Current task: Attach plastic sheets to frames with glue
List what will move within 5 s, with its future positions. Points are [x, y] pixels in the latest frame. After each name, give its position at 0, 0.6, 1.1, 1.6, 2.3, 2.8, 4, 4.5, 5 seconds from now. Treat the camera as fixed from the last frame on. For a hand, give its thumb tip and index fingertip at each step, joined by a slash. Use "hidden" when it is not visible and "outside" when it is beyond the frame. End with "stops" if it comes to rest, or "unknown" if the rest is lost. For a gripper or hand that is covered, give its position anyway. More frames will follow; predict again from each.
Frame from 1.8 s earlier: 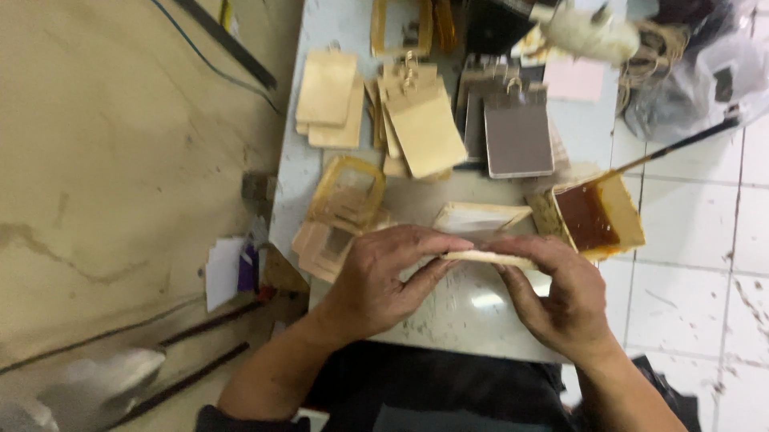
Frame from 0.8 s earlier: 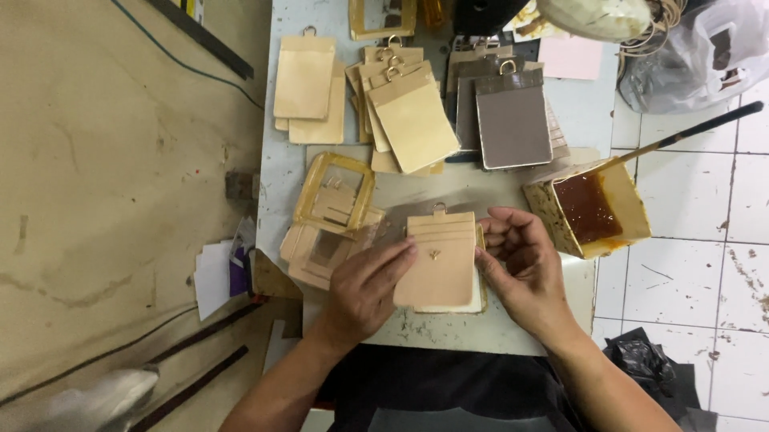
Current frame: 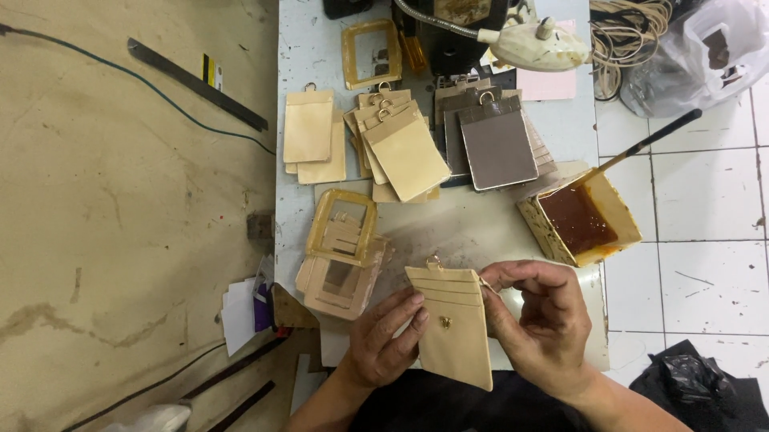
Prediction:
tan card holder with gold emblem: [452, 325] [455, 328] [433, 322] [451, 331] [447, 330] [442, 335] [433, 270] [435, 269] [432, 263]
left hand: [417, 325]/[426, 315] [419, 327]/[428, 316] [418, 292]/[412, 274] [416, 291]/[419, 273] [417, 283]/[427, 269] [413, 282]/[419, 268] [406, 293]/[402, 230] [411, 308]/[407, 229] [424, 321]/[430, 284]
right hand: [484, 300]/[513, 275] [487, 300]/[520, 283] [470, 292]/[496, 253] [494, 301]/[491, 261] [472, 309]/[459, 267] [465, 303]/[457, 269] [476, 287]/[448, 218] [481, 301]/[449, 221] [473, 306]/[435, 240]

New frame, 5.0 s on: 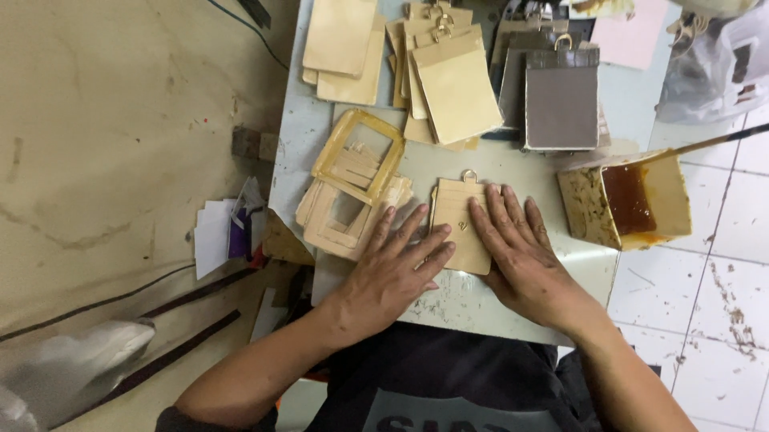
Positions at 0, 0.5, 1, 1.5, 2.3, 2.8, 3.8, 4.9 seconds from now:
tan card holder with gold emblem: [463, 226] [463, 245] [461, 251] [467, 246] [367, 86] outside outside outside
cream leather panel with ring: [457, 86] [457, 86] [457, 86] [457, 86] [457, 86] [457, 86] [446, 103] [479, 241]
left hand: [435, 284]/[451, 246] [436, 279]/[412, 286] [412, 238]/[420, 203] [463, 246]/[452, 199] [331, 82]/[345, 83] outside [430, 102]/[400, 50] outside
right hand: [485, 276]/[466, 201] [395, 212]/[407, 148] [414, 236]/[419, 172] [483, 243]/[515, 186] [493, 225]/[482, 213] [492, 224]/[491, 220] [485, 232]/[478, 229] [507, 225]/[513, 191]

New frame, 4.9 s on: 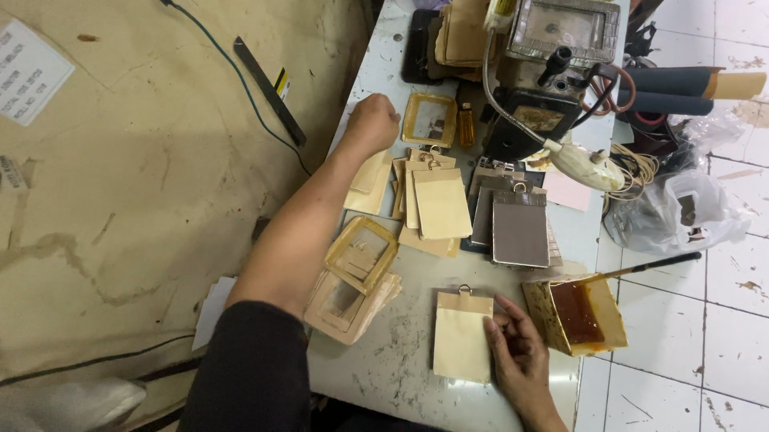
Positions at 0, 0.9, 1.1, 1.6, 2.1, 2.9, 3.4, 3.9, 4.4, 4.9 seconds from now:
glued frame with clear plastic window: [429, 120] [401, 173] [400, 238] [430, 292] [431, 292] [446, 294] [430, 291] [436, 331] stops
cream leather panel with ring: [463, 337] [466, 341] [463, 345] [459, 354] [455, 356] [454, 349] [448, 337] stops
left hand: [394, 117]/[380, 126] [373, 175]/[376, 166] [368, 237]/[372, 223] [398, 302]/[409, 287] [408, 312]/[415, 294] [403, 311]/[419, 299] [390, 313]/[404, 302] [402, 341]/[413, 332] stops
right hand: [488, 326]/[494, 296] [494, 334]/[502, 307] [494, 337]/[502, 311] [490, 342]/[498, 313] [484, 344]/[489, 316] [478, 340]/[487, 309] [474, 343]/[483, 309] [476, 364]/[501, 330] [471, 367]/[476, 350] [472, 367]/[473, 360]

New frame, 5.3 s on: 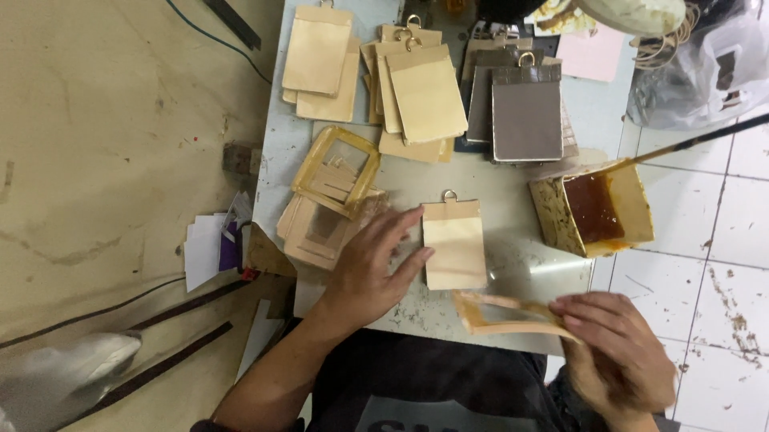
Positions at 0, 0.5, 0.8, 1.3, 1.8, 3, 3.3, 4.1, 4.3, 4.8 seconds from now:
glued frame with clear plastic window: [511, 317] [527, 305] [520, 303] [518, 300] [517, 295] [492, 303] [475, 270] [470, 261] [469, 285] [490, 318]
cream leather panel with ring: [454, 245] [457, 253] [411, 217] [348, 216] [334, 220] stops
cream leather panel with ring: [427, 95] [427, 95] [427, 95] [427, 95] [439, 101] [441, 258] stops
left hand: [429, 255]/[423, 211] [451, 251]/[436, 220] [398, 198]/[401, 175] [347, 172]/[333, 139] [461, 141]/[410, 53] [416, 277]/[446, 295] [427, 275]/[437, 253] [426, 278]/[437, 248] [418, 308]/[429, 278] [405, 293]/[398, 264]
right hand: [562, 330]/[562, 325] [577, 311]/[583, 305] [572, 302]/[575, 295] [568, 301]/[576, 287] [565, 302]/[577, 288] [541, 342]/[537, 334] [496, 325]/[497, 322] [499, 311]/[497, 309] [503, 332]/[504, 329] [530, 341]/[532, 333]

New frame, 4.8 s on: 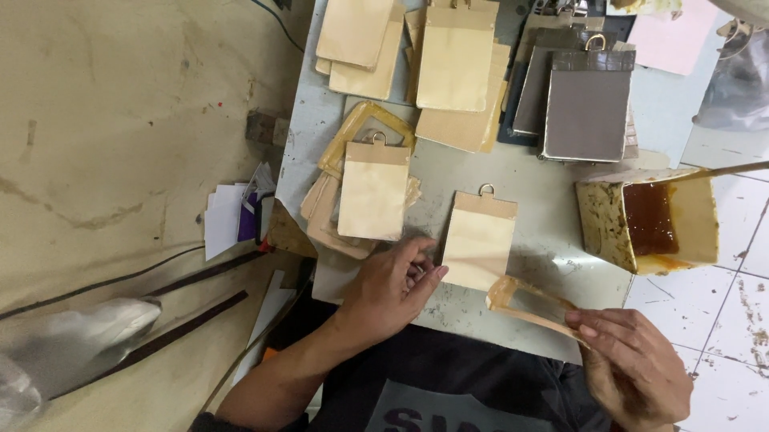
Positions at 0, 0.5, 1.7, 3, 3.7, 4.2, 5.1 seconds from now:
glued frame with clear plastic window: [536, 310] [540, 306] [555, 307] [555, 311] [563, 241] [556, 234] [553, 274]
cream leather panel with ring: [458, 58] [458, 58] [407, 55] [474, 151] [483, 147] stops
left hand: [444, 274]/[437, 243] [449, 217]/[432, 174] [393, 77]/[370, 55] [458, 156]/[443, 141] [531, 251]/[538, 201] [525, 248]/[525, 189] [394, 41]/[356, 9]
right hand: [578, 338]/[583, 330] [583, 323]/[614, 300] [586, 327]/[602, 308] [586, 327]/[599, 312] [586, 304]/[614, 305] [582, 294]/[641, 284] [587, 290]/[627, 270]

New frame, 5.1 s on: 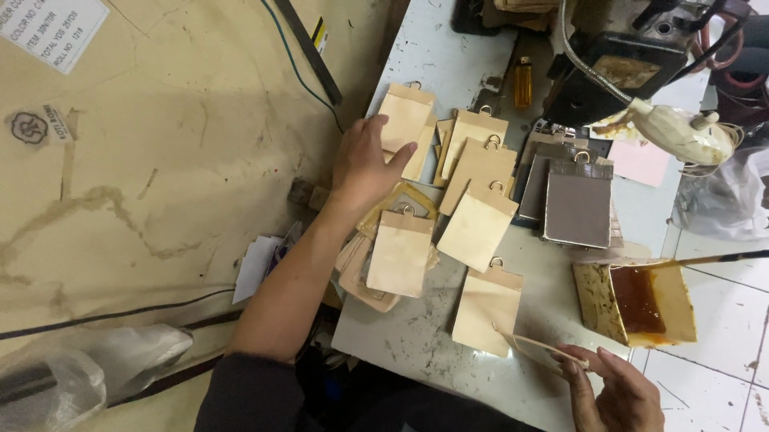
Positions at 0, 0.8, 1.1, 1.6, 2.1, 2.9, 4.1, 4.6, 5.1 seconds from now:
glued frame with clear plastic window: [538, 349] [545, 351] [546, 356] [546, 357] [553, 362] [564, 362] [553, 308] stops
cream leather panel with ring: [478, 226] [478, 226] [478, 226] [478, 226] [489, 247] [483, 244] [509, 268] stops
tan and cream panel with ring and emblem: [478, 170] [478, 170] [482, 172] [479, 179] [450, 154] stops
left hand: [413, 145]/[386, 119] [477, 184]/[460, 138] [486, 208]/[462, 140] [471, 166]/[464, 153] [500, 249]/[476, 192] [482, 246]/[476, 214] [492, 265]/[493, 248] stops
right hand: [569, 368]/[602, 350] [573, 372]/[611, 358] [575, 375]/[608, 362] [570, 382]/[606, 364] [578, 385]/[617, 371] [594, 387]/[627, 380] [561, 354]/[594, 347] [560, 354]/[595, 348] [567, 363]/[600, 352]

